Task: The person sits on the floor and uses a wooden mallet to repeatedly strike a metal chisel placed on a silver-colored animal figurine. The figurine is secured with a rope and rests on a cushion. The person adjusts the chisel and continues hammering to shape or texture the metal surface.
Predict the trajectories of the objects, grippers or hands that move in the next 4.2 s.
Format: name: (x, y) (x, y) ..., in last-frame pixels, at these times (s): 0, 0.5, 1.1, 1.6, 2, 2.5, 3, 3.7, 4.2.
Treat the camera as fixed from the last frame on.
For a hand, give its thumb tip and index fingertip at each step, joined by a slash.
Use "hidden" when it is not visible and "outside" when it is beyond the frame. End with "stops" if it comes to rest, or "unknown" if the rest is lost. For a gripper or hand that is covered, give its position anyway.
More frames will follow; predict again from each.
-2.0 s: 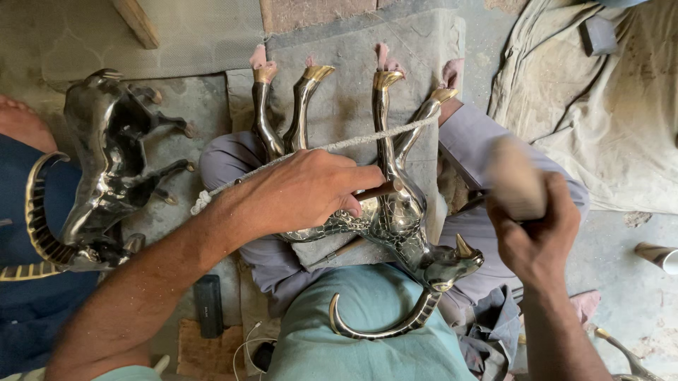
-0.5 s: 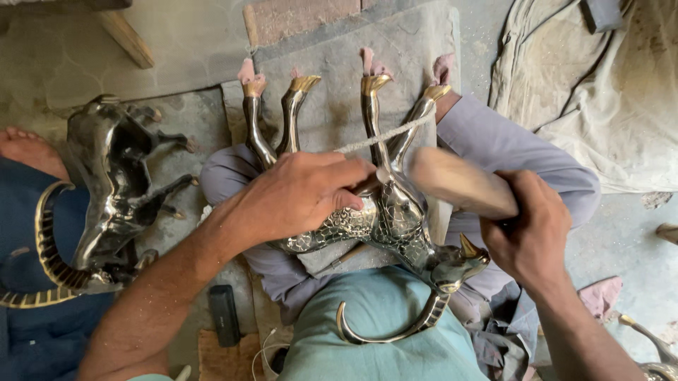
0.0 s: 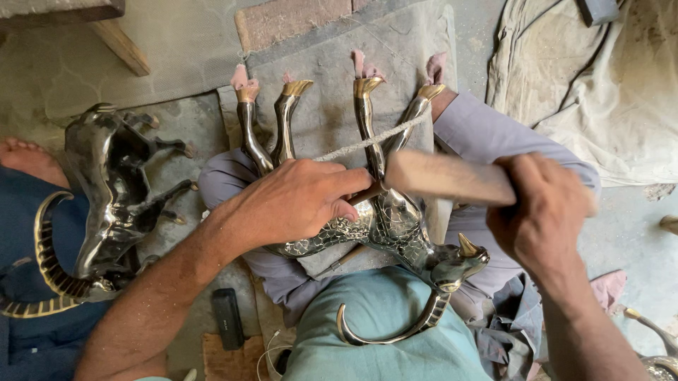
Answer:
wooden mallet: (482, 183) (480, 177) (489, 171) (478, 184) (499, 170) (480, 183) (602, 148) (508, 181) (465, 184)
metal chisel: (366, 194) (367, 190) (369, 190) (368, 194) (369, 192) (370, 192) (373, 185) (320, 203) (325, 196)
left hand: (354, 208)/(363, 188) (354, 206)/(359, 186) (360, 210)/(364, 186) (358, 213)/(363, 191) (355, 211)/(365, 191) (357, 211)/(365, 187) (359, 207)/(365, 183) (331, 221)/(319, 184) (333, 216)/(318, 183)
right hand: (505, 186)/(501, 171) (495, 189)/(499, 165) (483, 189)/(493, 166) (501, 202)/(494, 169) (492, 198)/(497, 182) (500, 208)/(502, 175) (528, 187)/(541, 163) (491, 237)/(513, 183) (499, 194)/(472, 154)

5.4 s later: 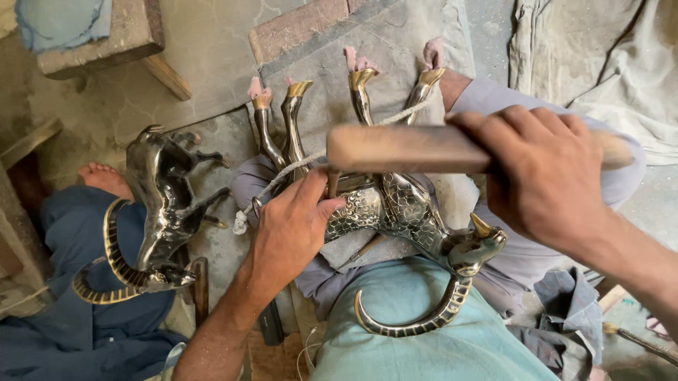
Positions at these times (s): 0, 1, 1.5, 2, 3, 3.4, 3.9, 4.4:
wooden mallet: (466, 149) (460, 152) (481, 109) (467, 165) (476, 125) (475, 90) (470, 137) (494, 99)
metal chisel: (333, 184) (334, 191) (334, 185) (337, 190) (335, 170) (339, 168) (341, 173) (347, 172)
left hand: (340, 202)/(330, 169) (342, 201)/(332, 178) (340, 201)/(333, 170) (340, 208)/(333, 179) (345, 193)/(325, 170) (345, 193)/(327, 172) (347, 193)/(331, 170) (347, 191)/(340, 160)
right hand: (493, 161)/(468, 120) (479, 158)/(456, 120) (468, 152)/(486, 119) (492, 176)/(464, 134) (513, 142)/(491, 101) (476, 148)/(488, 100) (485, 150)/(466, 111) (475, 149)/(501, 109)

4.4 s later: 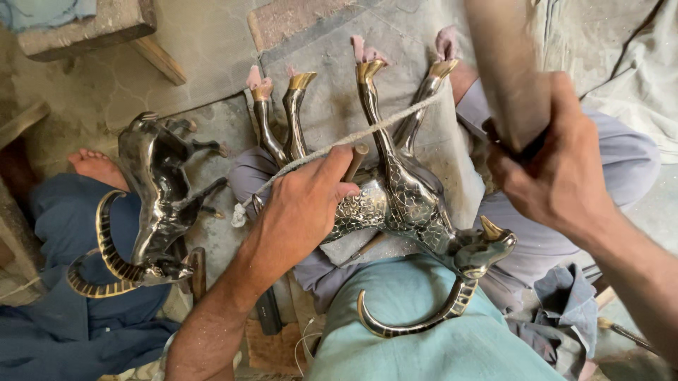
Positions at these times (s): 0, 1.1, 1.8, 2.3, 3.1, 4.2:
wooden mallet: (514, 90) (506, 154) (538, 155) (604, 119) (608, 166) (249, 131)
metal chisel: (354, 165) (363, 162) (385, 172) (388, 169) (259, 216) (295, 191)
left hand: (353, 185)/(347, 153) (357, 183)/(353, 153) (356, 181)/(390, 158) (349, 173)/(390, 155) (281, 218)/(265, 205) (316, 197)/(302, 195)
right hand: (490, 143)/(521, 100) (543, 181)/(523, 135) (531, 179)/(544, 134) (538, 173)/(570, 135) (570, 182)/(593, 171) (323, 158)/(261, 109)

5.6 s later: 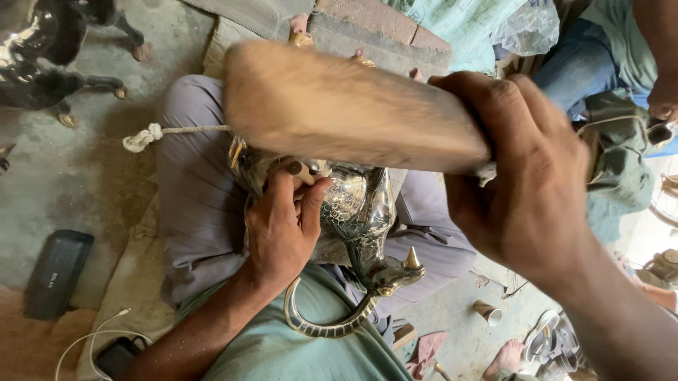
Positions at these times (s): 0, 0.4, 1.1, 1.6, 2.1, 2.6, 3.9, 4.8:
wooden mallet: (408, 125) (429, 154) (459, 170) (423, 158) (477, 170) (499, 189) (476, 83) (459, 137)
metal chisel: (303, 175) (303, 181) (304, 191) (307, 192) (310, 193) hidden (329, 150) (330, 153)
left hand: (328, 183)/(307, 176) (320, 184)/(304, 171) (321, 190)/(303, 173) (320, 189)/(304, 169) (325, 193)/(311, 178) (320, 179)/(307, 158) (341, 167)/(326, 150) (340, 169)/(324, 143)
right hand: (459, 135)/(451, 92) (476, 148)/(460, 119) (469, 156)/(464, 146) (459, 167)/(463, 127) (462, 151)/(473, 144) (492, 179)/(470, 163) (483, 131)/(492, 86) (502, 145)/(485, 120)

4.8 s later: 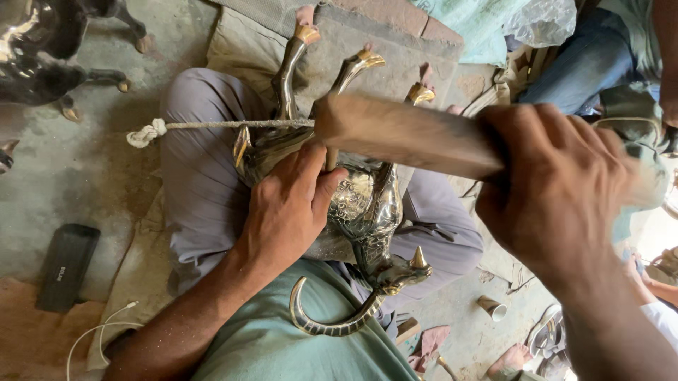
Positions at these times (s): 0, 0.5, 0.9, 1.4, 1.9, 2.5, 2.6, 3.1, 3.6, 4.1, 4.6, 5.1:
wooden mallet: (466, 146) (508, 110) (446, 148) (444, 167) (449, 165) (460, 166) (351, 152) (455, 172) (414, 171) (487, 192) (468, 245) (470, 255)
metal chisel: (332, 159) (331, 163) (288, 180) (292, 189) (293, 181) (293, 184) hidden hidden hidden (301, 182) (283, 148) (364, 168)
left hand: (341, 176)/(325, 148) (342, 178)/(327, 163) (317, 180)/(298, 174) (315, 183)/(296, 181) (315, 184)/(296, 182) (313, 184)/(294, 179) (309, 186)/(292, 177) (312, 188)/(292, 186) (308, 189)/(294, 187) (324, 191)/(305, 174) (301, 165)/(286, 140) (365, 196)/(354, 164)
right hand: (510, 156)/(494, 130) (478, 159)/(490, 133) (498, 179)/(503, 118) (417, 149)/(397, 116) (434, 133)/(401, 112) (419, 146)/(422, 129) (427, 161)/(417, 120) (427, 143)/(425, 133) (445, 145)/(423, 131) (464, 175)/(442, 142) (434, 265)/(442, 268) (431, 279)/(440, 277)

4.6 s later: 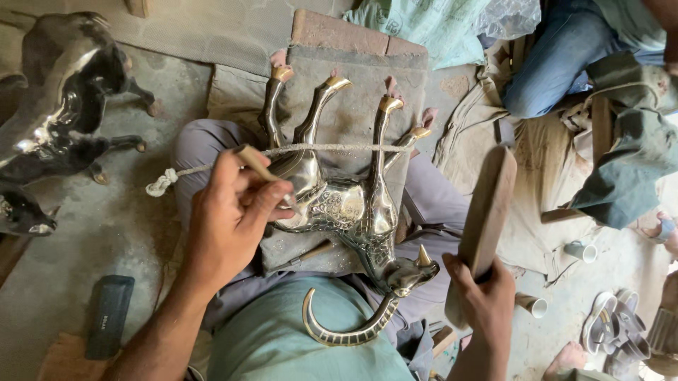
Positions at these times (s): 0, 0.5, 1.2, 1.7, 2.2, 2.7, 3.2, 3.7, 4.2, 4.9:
wooden mallet: (482, 233) (486, 242) (418, 285) (410, 292) (456, 266) (471, 234) (442, 180) (421, 178) (422, 203) (502, 263)
metal chisel: (265, 173) (346, 176) (371, 217) (368, 220) (357, 183) (355, 195) (343, 178) (314, 178) (287, 207) (359, 201)
left hand: (283, 184)/(268, 165) (352, 201)/(336, 174) (349, 204)/(379, 209) (354, 211)/(371, 216) (355, 200)/(360, 173) (332, 197)/(353, 187) (333, 193)/(340, 172) (326, 194)/(310, 172) (314, 195)/(299, 181) (339, 212)/(353, 193)
right hand: (450, 259)/(463, 261) (450, 274)/(461, 271) (411, 329)/(433, 299) (395, 338)/(419, 310) (423, 309)/(439, 299) (437, 279)/(458, 254) (450, 221)/(464, 188) (457, 192)/(458, 166) (465, 206)/(455, 167) (440, 291)/(476, 274)

